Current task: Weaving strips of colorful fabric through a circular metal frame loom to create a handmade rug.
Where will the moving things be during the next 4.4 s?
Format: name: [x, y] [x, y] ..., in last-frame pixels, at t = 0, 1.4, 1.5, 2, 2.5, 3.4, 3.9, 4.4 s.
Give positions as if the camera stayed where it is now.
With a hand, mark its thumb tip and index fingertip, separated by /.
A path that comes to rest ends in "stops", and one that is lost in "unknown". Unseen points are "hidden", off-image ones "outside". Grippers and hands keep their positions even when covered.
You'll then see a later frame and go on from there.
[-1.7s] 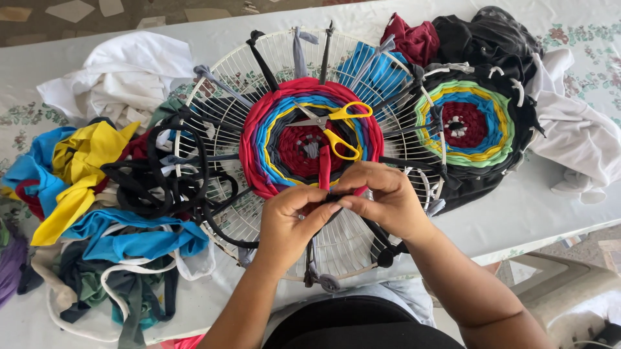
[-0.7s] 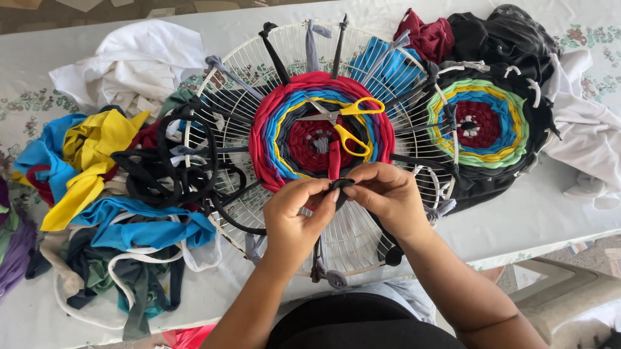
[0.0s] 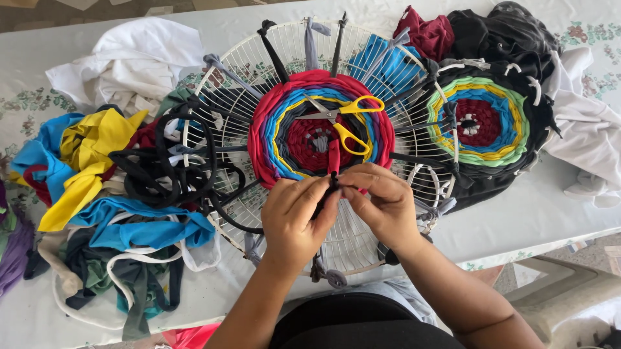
yellow-handled scissors: [342, 119] [345, 111] [358, 110] [352, 138] [345, 182] [339, 189] stops
left hand: [334, 189]/[330, 176] [322, 180]/[319, 173] [322, 179]/[320, 174] [330, 185]/[327, 178] [312, 177]/[311, 169] [310, 171]/[310, 171] [305, 174]/[307, 172] [305, 174]/[308, 170]
right hand: [345, 194]/[342, 182] [365, 137]/[366, 130] [369, 137]/[368, 130] [339, 182]/[347, 127] [347, 214]/[346, 167] [335, 222]/[344, 183] stops

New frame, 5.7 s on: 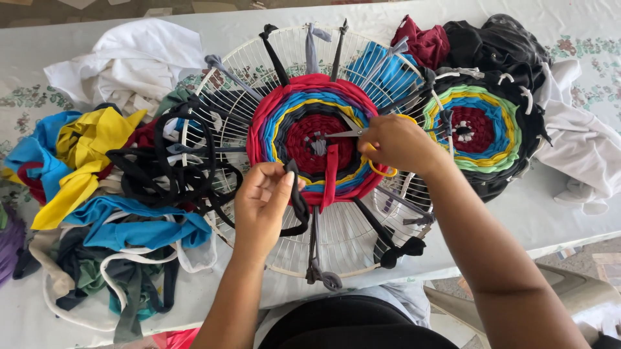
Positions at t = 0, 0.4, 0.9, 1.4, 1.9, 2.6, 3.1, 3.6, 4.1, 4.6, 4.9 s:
red fabric strip: [331, 173] [331, 175] [341, 165] [344, 176] [340, 165] [339, 167] [339, 167] [333, 171] [328, 185] [328, 198] [336, 191]
left hand: [289, 178]/[287, 172] [305, 180]/[301, 169] [342, 172]/[335, 166] [342, 179]/[337, 173] [334, 189]/[329, 167] [337, 184]/[333, 176] [333, 183]/[330, 174] [329, 176]/[322, 173] [321, 182]/[320, 176] [334, 200]/[335, 193] [332, 195]/[328, 188]
right hand: [372, 159]/[364, 158] [334, 152]/[341, 149] [348, 164]/[346, 162] [353, 182]/[353, 173] [350, 162]/[345, 159] [350, 165]/[345, 161] [346, 173]/[341, 166] [339, 178]/[342, 168] [343, 178]/[335, 167] [382, 140]/[375, 142] [347, 190]/[340, 170]

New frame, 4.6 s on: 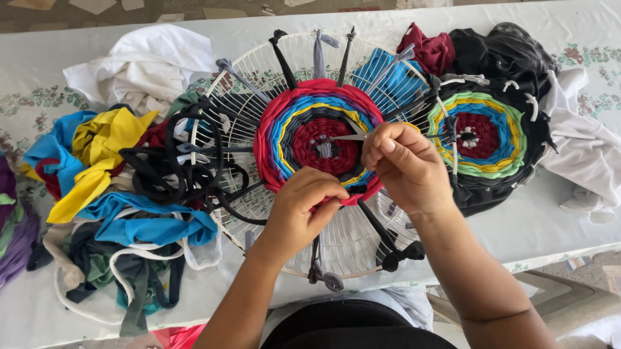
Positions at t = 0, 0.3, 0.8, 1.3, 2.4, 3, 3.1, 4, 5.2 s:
long black fabric strip: [189, 174] [190, 175] [188, 173] [189, 174] [297, 167] [318, 144] [309, 136] [310, 138] [324, 142]
left hand: [340, 202]/[341, 194] [338, 196]/[335, 189] [353, 194]/[339, 174] [345, 184]/[335, 175] [210, 185]/[207, 175] [273, 171]/[268, 161] [213, 169]/[206, 160] [246, 166]/[242, 155] [275, 163]/[267, 153]
right hand: [389, 143]/[382, 145] [354, 192]/[347, 172] [353, 175]/[345, 172] [356, 175]/[356, 171] [472, 114]/[459, 124] [410, 115]/[403, 118] [438, 101]/[433, 107] [377, 129]/[376, 126] [346, 150]/[346, 135]

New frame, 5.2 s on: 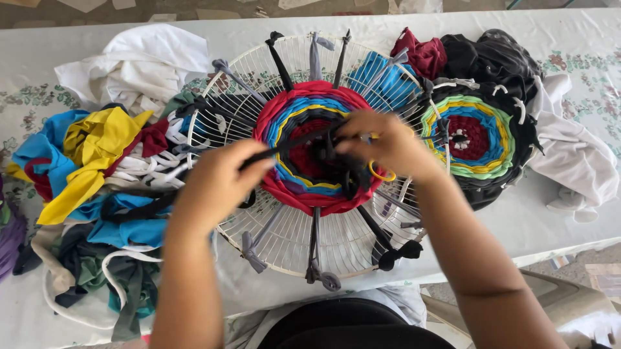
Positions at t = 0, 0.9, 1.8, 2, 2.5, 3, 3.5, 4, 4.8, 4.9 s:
long black fabric strip: [320, 143] [333, 128] [340, 127] [346, 132] [340, 132] [337, 153] [355, 140] stops
left hand: [272, 163]/[264, 154] [241, 163]/[241, 167] [231, 174]/[227, 164] [215, 159]/[209, 156] [237, 167]/[237, 150] [291, 172]/[292, 162] [298, 188]/[310, 158] [330, 180]/[322, 165] [325, 176]/[323, 165] [334, 185]/[333, 173]
right hand: [342, 151]/[342, 137] [405, 109]/[404, 108] [411, 106]/[416, 98] [418, 93]/[424, 86] [436, 104]/[436, 98] [329, 174]/[328, 165] [328, 179]/[329, 173] [345, 161]/[342, 158] stops

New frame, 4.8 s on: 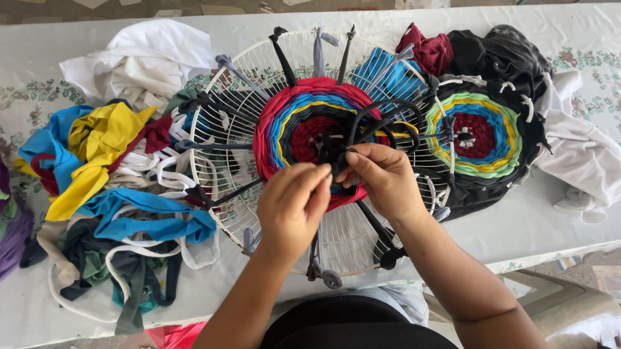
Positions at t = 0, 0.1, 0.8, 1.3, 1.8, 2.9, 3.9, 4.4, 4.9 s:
long black fabric strip: [357, 134] [357, 134] [356, 136] [356, 135] [354, 137] [341, 141] [336, 144] [329, 156] [330, 154]
left hand: [327, 175]/[325, 164] [336, 184]/[335, 172] [328, 181]/[321, 175] [320, 182]/[317, 174] [328, 196]/[323, 189] [229, 160]/[238, 158] [192, 154]/[199, 157] [307, 164]/[307, 173] [314, 173]/[313, 177]
right hand: [353, 158]/[346, 154] [350, 160]/[344, 156] [343, 178]/[342, 171] [332, 198]/[333, 193] [350, 178]/[346, 174] [532, 86]/[524, 90] [530, 63]/[520, 71] [334, 172]/[338, 163] [350, 162]/[357, 153]

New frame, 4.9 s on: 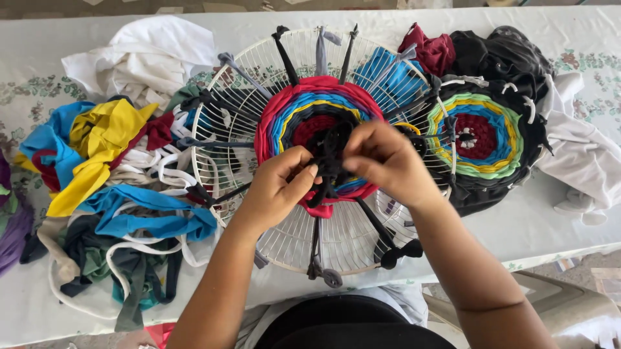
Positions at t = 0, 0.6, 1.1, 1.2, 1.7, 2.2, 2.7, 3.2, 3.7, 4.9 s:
long black fabric strip: [332, 153] [337, 150] [338, 150] [339, 150] [332, 154] [320, 163] [333, 155] [326, 168] [343, 151] [365, 144]
red fabric strip: [320, 208] [320, 208] [320, 208] [320, 208] [320, 208] [320, 208] [320, 208] [320, 208] [320, 208] [313, 194]
left hand: [316, 172]/[315, 176] [317, 163]/[317, 174] [327, 162]/[324, 173] [324, 161]/[324, 173] [295, 150]/[294, 162] [230, 138]/[233, 151] [237, 127]/[239, 141] [288, 144]/[289, 156] [253, 151]/[254, 162] [292, 161]/[301, 167]
right hand: [352, 162]/[359, 153] [342, 179]/[347, 172] [350, 173]/[349, 167] [347, 179]/[348, 168] [410, 120]/[408, 122] [424, 93]/[421, 89] [509, 56]/[486, 85] [343, 143]/[347, 115] [455, 68]/[446, 84] [524, 25]/[509, 62]

